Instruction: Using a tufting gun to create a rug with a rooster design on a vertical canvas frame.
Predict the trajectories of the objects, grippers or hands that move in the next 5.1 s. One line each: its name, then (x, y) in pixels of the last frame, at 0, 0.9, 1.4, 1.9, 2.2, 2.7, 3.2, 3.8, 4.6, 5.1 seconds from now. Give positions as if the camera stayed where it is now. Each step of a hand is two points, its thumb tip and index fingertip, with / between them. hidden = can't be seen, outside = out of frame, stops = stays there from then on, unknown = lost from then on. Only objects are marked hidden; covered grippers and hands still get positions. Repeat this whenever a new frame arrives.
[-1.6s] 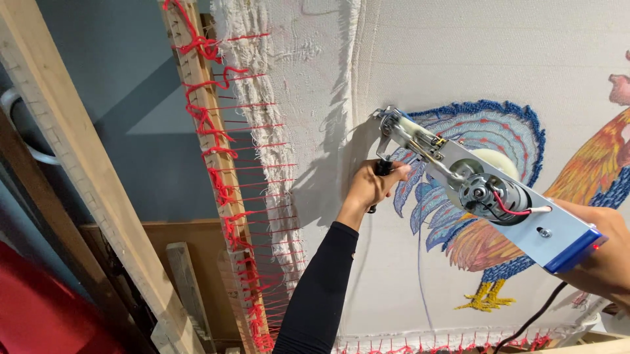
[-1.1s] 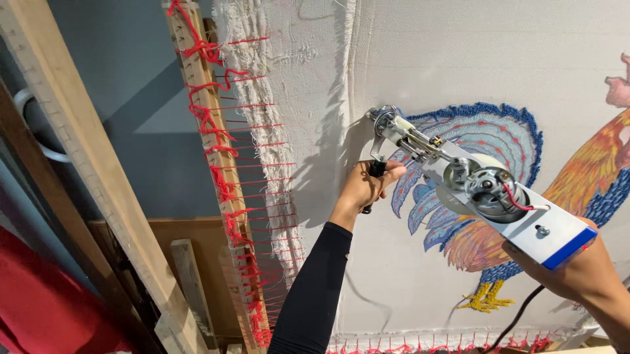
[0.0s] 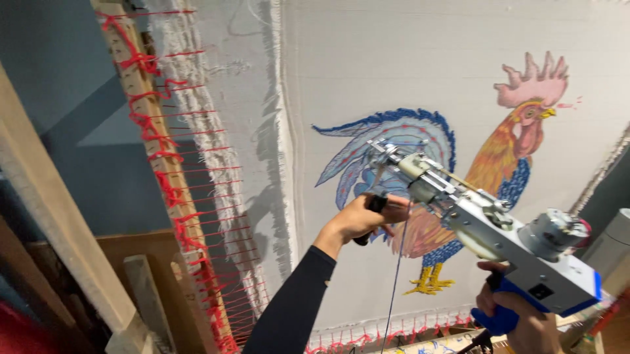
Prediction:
silver tufting gun with blue handle: (482, 228) (505, 245) (509, 250) (484, 257) (485, 259) (481, 255) (457, 213) (438, 194) (411, 178) (413, 174)
left hand: (399, 217)/(407, 204) (357, 122)/(364, 130) (382, 183)/(383, 178) (409, 231)/(410, 225) (408, 232)/(408, 234) (403, 234)/(403, 235) (397, 198)/(388, 198) (384, 180)/(378, 182) (371, 166)/(369, 167) (372, 161)/(368, 167)
right hand: (497, 299)/(485, 266) (513, 323)/(504, 282) (517, 331)/(499, 289) (499, 337)/(475, 297) (502, 339)/(474, 298) (501, 335)/(474, 297) (476, 273)/(474, 250) (461, 247)/(472, 229) (444, 226)/(441, 183) (447, 216)/(444, 174)

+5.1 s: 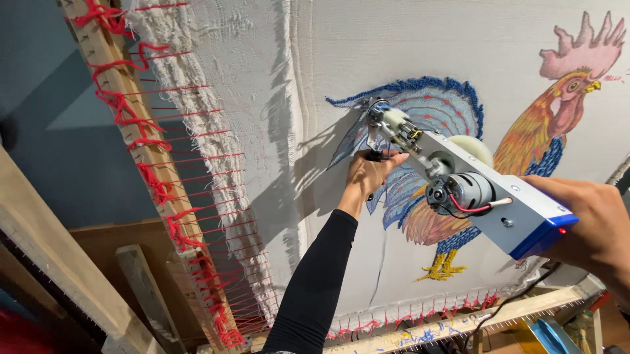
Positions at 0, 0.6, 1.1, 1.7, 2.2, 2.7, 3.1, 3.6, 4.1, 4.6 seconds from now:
silver tufting gun with blue handle: (465, 177) (459, 180) (465, 171) (460, 168) (456, 163) (466, 161) (469, 161) (466, 165) (461, 172) (462, 174)
left hand: (406, 156)/(400, 161) (403, 157)/(396, 155) (403, 155)/(393, 163) (400, 152)/(394, 153) (393, 150)/(393, 155) (394, 153)/(391, 157) (395, 152)/(392, 158) (392, 153)/(389, 159) (390, 158)/(387, 160) (390, 154)/(385, 156)
right hand: (517, 237)/(514, 181) (511, 247)/(512, 186) (512, 234)/(509, 187) (519, 224)/(513, 173) (520, 219)/(509, 166) (519, 219)/(510, 173) (515, 216)/(507, 178) (520, 223)/(510, 179) (499, 236)/(503, 219) (493, 239)/(501, 217)

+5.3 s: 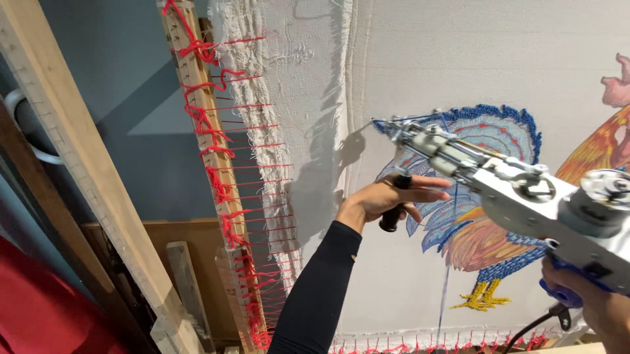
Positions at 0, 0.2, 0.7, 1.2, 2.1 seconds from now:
silver tufting gun with blue handle: (517, 197) (541, 202) (567, 213) (602, 237) (325, 257)
left hand: (431, 194)/(442, 184) (452, 200)/(464, 198) (478, 196)/(469, 201) (492, 220)/(502, 219) (290, 289)/(297, 288)
right hand: (551, 273)/(548, 253) (573, 285)/(563, 256) (592, 296)/(569, 260) (629, 326)/(587, 283) (409, 135)/(415, 138)

